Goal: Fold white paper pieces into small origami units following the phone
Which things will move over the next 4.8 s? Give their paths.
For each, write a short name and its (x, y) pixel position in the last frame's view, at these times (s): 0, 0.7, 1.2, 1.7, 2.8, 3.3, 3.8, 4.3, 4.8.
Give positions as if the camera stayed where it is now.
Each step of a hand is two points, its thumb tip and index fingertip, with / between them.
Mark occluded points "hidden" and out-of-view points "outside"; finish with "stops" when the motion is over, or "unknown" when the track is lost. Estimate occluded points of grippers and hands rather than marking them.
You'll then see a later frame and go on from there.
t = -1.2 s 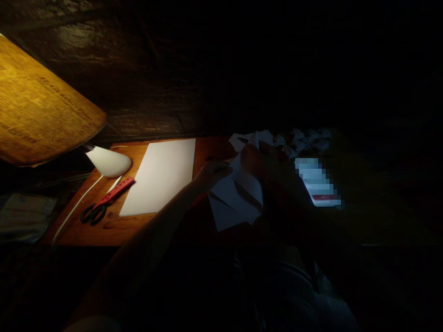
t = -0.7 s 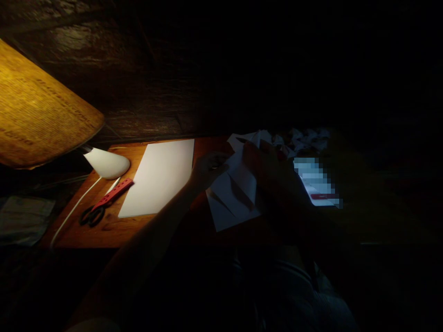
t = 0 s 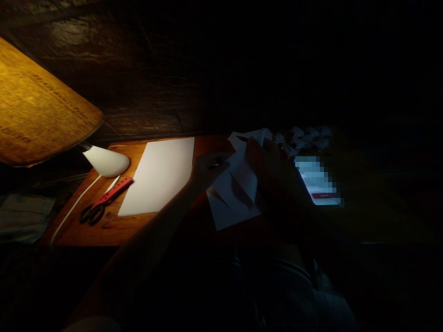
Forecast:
folded white paper sheet: (239, 177) (239, 174) (240, 176) (239, 189) (239, 188) (239, 187) (236, 186) (228, 193) (214, 164)
left hand: (230, 164)/(232, 155) (230, 164)/(229, 156) (231, 167)/(230, 157) (233, 170)/(226, 178) (234, 174)/(223, 180) (235, 175)/(224, 180) (232, 170)/(222, 178) (230, 179)/(220, 183) (201, 141)/(210, 147)
right hand: (248, 138)/(252, 147) (249, 138)/(252, 147) (246, 139)/(251, 148) (237, 143)/(242, 152) (246, 137)/(253, 152) (252, 132)/(259, 148) unknown

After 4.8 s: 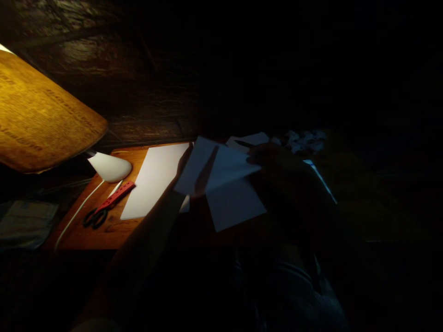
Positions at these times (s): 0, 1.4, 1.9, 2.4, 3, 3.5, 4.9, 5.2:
folded white paper sheet: (213, 168) (212, 151) (215, 152) (215, 151) (218, 156) (219, 157) (226, 153) (227, 152)
left hand: (200, 146)/(209, 152) (222, 163)/(211, 147) (225, 165)/(211, 148) (225, 165)/(211, 147) (209, 150)/(205, 152) (210, 151)/(204, 153) (205, 146)/(200, 156) (204, 146)/(200, 156)
right hand: (245, 160)/(250, 162) (225, 166)/(231, 176) (229, 161)/(232, 173) (229, 161)/(231, 173) (232, 162)/(234, 172) (235, 160)/(237, 172) (240, 150)/(246, 162) (240, 149)/(247, 162)

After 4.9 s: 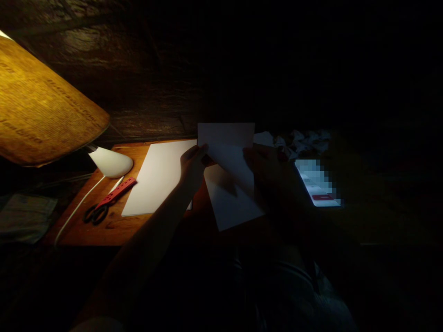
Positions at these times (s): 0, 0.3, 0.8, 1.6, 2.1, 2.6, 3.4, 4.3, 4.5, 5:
left hand: (209, 143)/(204, 154) (208, 144)/(203, 154) (204, 142)/(199, 153) (215, 149)/(209, 152) (215, 149)/(209, 152) (215, 149)/(209, 150) (215, 147)/(210, 151) (212, 145)/(207, 154) (217, 149)/(212, 152) (215, 150)/(211, 148)
right hand: (244, 149)/(251, 161) (244, 148)/(251, 161) (247, 150)/(255, 163) (243, 150)/(252, 164) (241, 152)/(240, 158) (242, 148)/(250, 160) unknown

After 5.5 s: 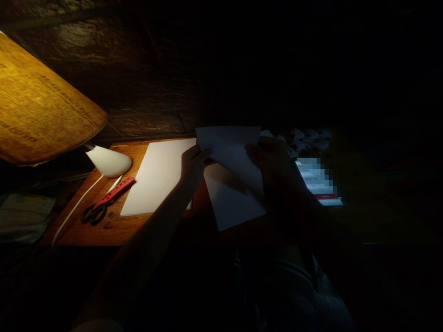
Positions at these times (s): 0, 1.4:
folded white paper sheet: (234, 154) (249, 171)
left hand: (214, 150)/(211, 148) (200, 141)/(207, 154)
right hand: (246, 148)/(255, 153) (245, 144)/(244, 156)

